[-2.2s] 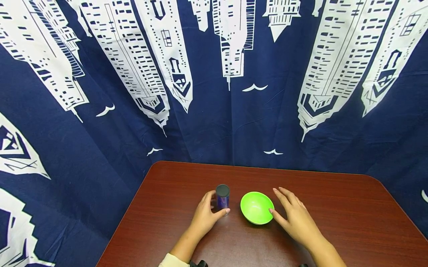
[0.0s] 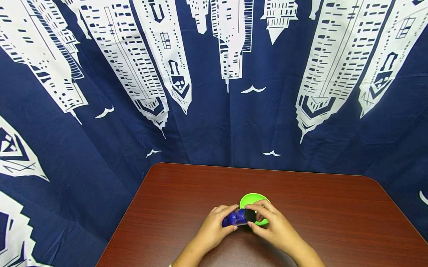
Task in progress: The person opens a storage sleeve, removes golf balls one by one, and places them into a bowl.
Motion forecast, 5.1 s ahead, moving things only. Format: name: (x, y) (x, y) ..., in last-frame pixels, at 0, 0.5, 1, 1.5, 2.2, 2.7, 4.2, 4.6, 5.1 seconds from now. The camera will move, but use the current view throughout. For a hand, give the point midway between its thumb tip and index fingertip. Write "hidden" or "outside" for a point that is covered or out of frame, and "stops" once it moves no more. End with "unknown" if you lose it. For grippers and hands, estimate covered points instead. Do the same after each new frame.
clear plastic sleeve: (237, 218) (236, 220) (236, 220) (236, 219) (227, 211) (225, 207) stops
black sleeve cap: (250, 216) (251, 218) (251, 218) (251, 216) (264, 205) (276, 203) (281, 217) stops
blue golf ball: (243, 217) (243, 219) (244, 219) (244, 218) (235, 206) (230, 200) (227, 199) (227, 200) (230, 202)
blue golf ball: (234, 219) (234, 220) (235, 220) (234, 220) (227, 212) (224, 207) stops
blue golf ball: (226, 221) (225, 223) (225, 222) (225, 222) (219, 216) stops
left hand: (242, 217) (242, 220) (243, 221) (242, 220) (236, 210) (231, 205) stops
right hand: (252, 216) (252, 219) (253, 219) (253, 217) (265, 206) (278, 202) (282, 217) (280, 216) (283, 204)

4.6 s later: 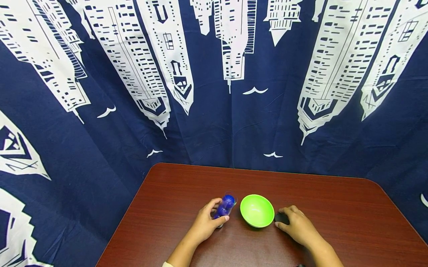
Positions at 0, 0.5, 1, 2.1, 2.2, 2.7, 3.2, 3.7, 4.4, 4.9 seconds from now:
clear plastic sleeve: (224, 210) (225, 210) (228, 209) (235, 211) (235, 211) (236, 212) (236, 212) (235, 212) (233, 213) (231, 210)
blue golf ball: (228, 201) (230, 203) (235, 205) (245, 212) (246, 212) (245, 215) (252, 217) (252, 217) (252, 215) (256, 210)
blue golf ball: (223, 210) (224, 210) (226, 209) (233, 212) (233, 212) (233, 211) (238, 213) (237, 213) (230, 213) (228, 210)
blue golf ball: (219, 217) (218, 216) (218, 214) (222, 208) (222, 208) (223, 207) (225, 208) (225, 207) (220, 208) (219, 212)
left hand: (230, 207) (232, 209) (236, 208) (242, 211) (242, 211) (241, 211) (240, 211) (238, 210) stops
right hand: (281, 218) (284, 206) (276, 204) (259, 213) (258, 213) (258, 215) (257, 217) (257, 216) (258, 215) (261, 210)

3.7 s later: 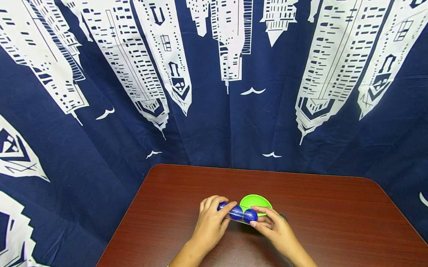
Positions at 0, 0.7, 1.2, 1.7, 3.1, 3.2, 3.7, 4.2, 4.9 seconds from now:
clear plastic sleeve: (234, 212) (231, 213) (230, 210) (227, 209) (226, 211) (226, 211) (226, 210) (226, 209) (228, 206)
blue golf ball: (250, 217) (250, 215) (255, 210) (255, 209) (252, 212) stops
blue golf ball: (236, 213) (229, 213) (226, 210) (225, 210) (225, 213) (225, 213) (224, 212) (224, 210) (226, 207)
blue golf ball: (223, 208) (219, 209) (218, 212) (217, 215) (218, 218) (218, 218) (216, 217) (216, 216) (218, 211)
right hand: (256, 216) (256, 215) (259, 210) (259, 209) (255, 212) (255, 213) (255, 211) (257, 205) (258, 204)

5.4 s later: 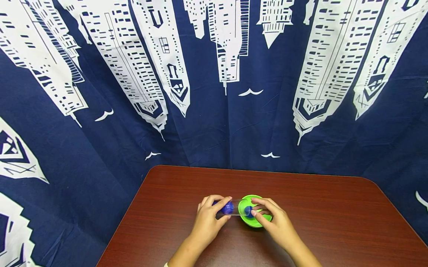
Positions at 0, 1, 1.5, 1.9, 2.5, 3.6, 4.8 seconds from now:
blue golf ball: (228, 208) (229, 208) (230, 208) (244, 210) (248, 211) (251, 209) (253, 216)
blue golf ball: (217, 208) (219, 204) (219, 203) (231, 207) (234, 208) (216, 206) (217, 212)
right hand: (255, 206) (255, 210) (254, 211) (254, 211) (254, 211) (257, 208) (255, 216)

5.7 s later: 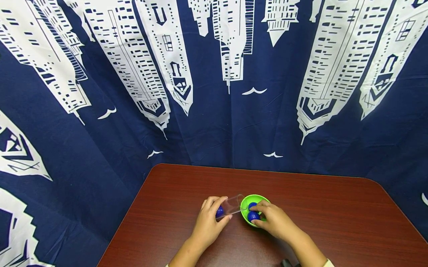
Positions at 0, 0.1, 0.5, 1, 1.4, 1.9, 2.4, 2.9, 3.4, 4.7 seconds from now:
blue golf ball: (219, 211) (219, 211) (219, 211) (220, 211) (219, 211) (218, 209) (220, 206) (221, 201) (222, 201) (250, 209)
right hand: (256, 216) (256, 216) (256, 217) (256, 216) (256, 216) (259, 208) (260, 204) (260, 206) (257, 209) (257, 208)

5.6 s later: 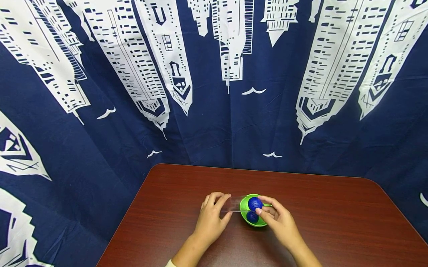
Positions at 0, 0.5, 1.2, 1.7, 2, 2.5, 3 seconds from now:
clear plastic sleeve: (232, 205) (230, 204) (225, 204) stops
blue golf ball: (255, 204) (262, 207) (262, 214) stops
right hand: (262, 204) (266, 207) (266, 214) stops

